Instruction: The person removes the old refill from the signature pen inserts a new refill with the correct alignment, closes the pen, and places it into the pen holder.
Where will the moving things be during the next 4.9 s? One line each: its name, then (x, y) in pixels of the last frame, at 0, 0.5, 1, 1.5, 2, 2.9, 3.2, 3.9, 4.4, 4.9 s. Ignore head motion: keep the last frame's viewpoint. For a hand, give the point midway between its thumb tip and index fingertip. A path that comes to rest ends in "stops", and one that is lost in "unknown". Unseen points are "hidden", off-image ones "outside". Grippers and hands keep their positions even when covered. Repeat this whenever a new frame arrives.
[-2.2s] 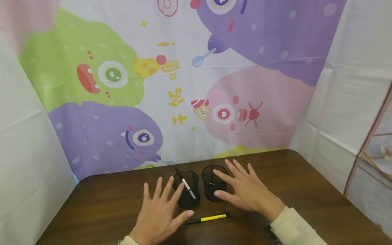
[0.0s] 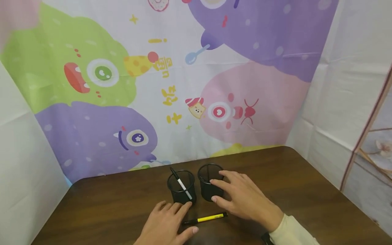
left hand: (192, 210) (195, 209) (196, 212) (198, 216) (198, 216) (196, 215) stops
right hand: (209, 187) (209, 185) (214, 190) (210, 198) (209, 202) (210, 210) (212, 213) (211, 218) (214, 220) (215, 218)

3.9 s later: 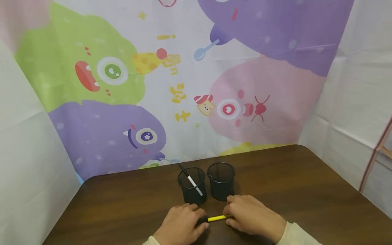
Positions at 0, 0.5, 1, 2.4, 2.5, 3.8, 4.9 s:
yellow and black pen: (214, 218) (216, 220) (216, 220) (218, 215) (218, 215) (215, 205) (213, 200)
left hand: (204, 216) (205, 216) (204, 216) (203, 214) (203, 214) (198, 207) (189, 196)
right hand: (222, 218) (225, 219) (226, 218) (230, 213) (230, 213) (226, 204) (221, 197)

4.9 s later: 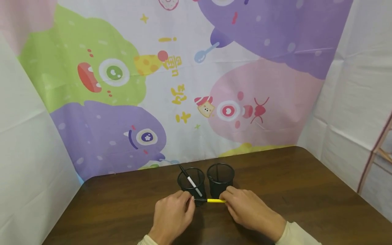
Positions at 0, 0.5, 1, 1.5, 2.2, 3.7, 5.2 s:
left hand: (189, 196) (193, 193) (195, 193) (196, 194) (199, 195) (204, 198) (204, 202)

